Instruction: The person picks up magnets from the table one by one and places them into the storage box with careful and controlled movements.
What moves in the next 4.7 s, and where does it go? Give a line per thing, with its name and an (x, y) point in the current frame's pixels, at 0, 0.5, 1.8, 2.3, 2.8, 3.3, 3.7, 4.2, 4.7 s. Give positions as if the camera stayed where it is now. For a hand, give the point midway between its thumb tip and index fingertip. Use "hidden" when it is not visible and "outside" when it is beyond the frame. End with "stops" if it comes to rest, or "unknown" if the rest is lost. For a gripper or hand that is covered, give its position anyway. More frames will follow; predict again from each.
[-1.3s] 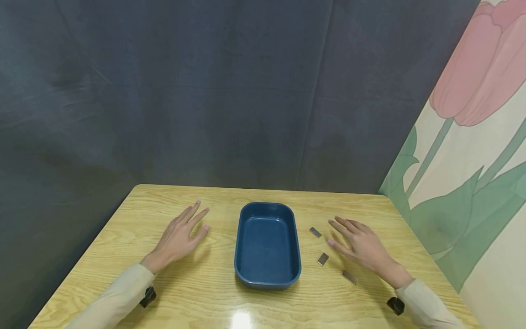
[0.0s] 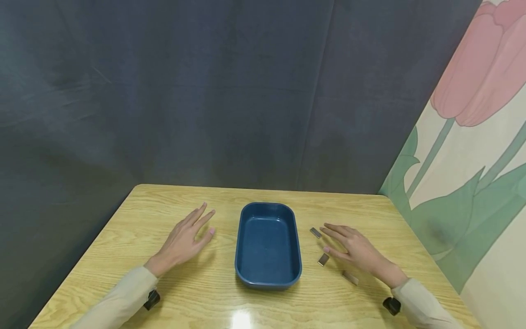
left hand: (219, 221) (222, 223) (230, 229) (235, 231) (238, 234) (240, 234) (242, 235) stops
right hand: (328, 239) (328, 244) (328, 256) (328, 257) (327, 262) stops

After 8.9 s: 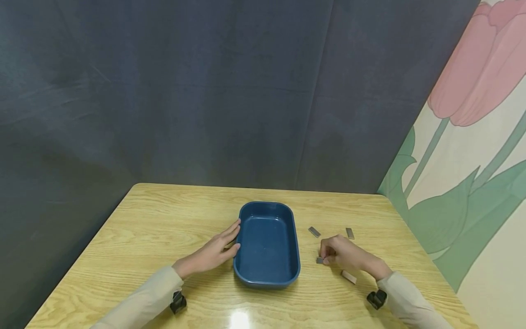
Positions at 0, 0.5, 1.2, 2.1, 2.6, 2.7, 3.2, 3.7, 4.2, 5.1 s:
small rectangular metal magnet: (321, 260) (319, 260) (316, 256) (314, 251) (314, 249) (313, 249) (309, 248) (305, 248) (298, 248) (287, 251)
right hand: (329, 261) (328, 260) (325, 258) (322, 252) (322, 250) (322, 250) (319, 249) (314, 249) (309, 250) (297, 252)

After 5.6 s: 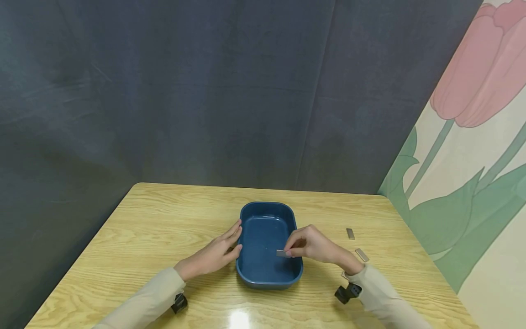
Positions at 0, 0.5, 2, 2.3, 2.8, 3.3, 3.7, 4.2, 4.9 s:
small rectangular metal magnet: (282, 253) (276, 256) (257, 270) (255, 272) (251, 273) stops
right hand: (292, 255) (285, 257) (266, 268) (263, 269) (259, 270) stops

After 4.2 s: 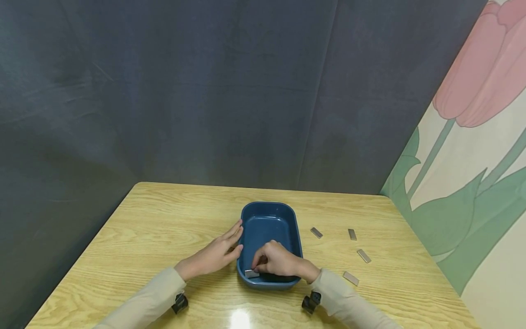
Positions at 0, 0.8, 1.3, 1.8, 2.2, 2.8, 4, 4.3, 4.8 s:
right hand: (259, 270) (259, 270) (260, 270) (260, 269) (262, 268) (265, 266) (275, 263) (277, 261) (282, 260)

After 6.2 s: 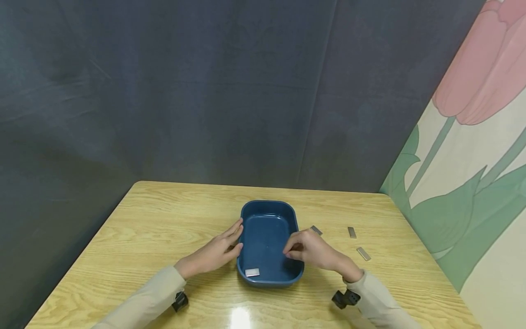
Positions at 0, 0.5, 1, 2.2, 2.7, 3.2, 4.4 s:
right hand: (291, 255) (295, 253) (299, 252) (313, 251) (319, 253) (329, 256) (345, 266)

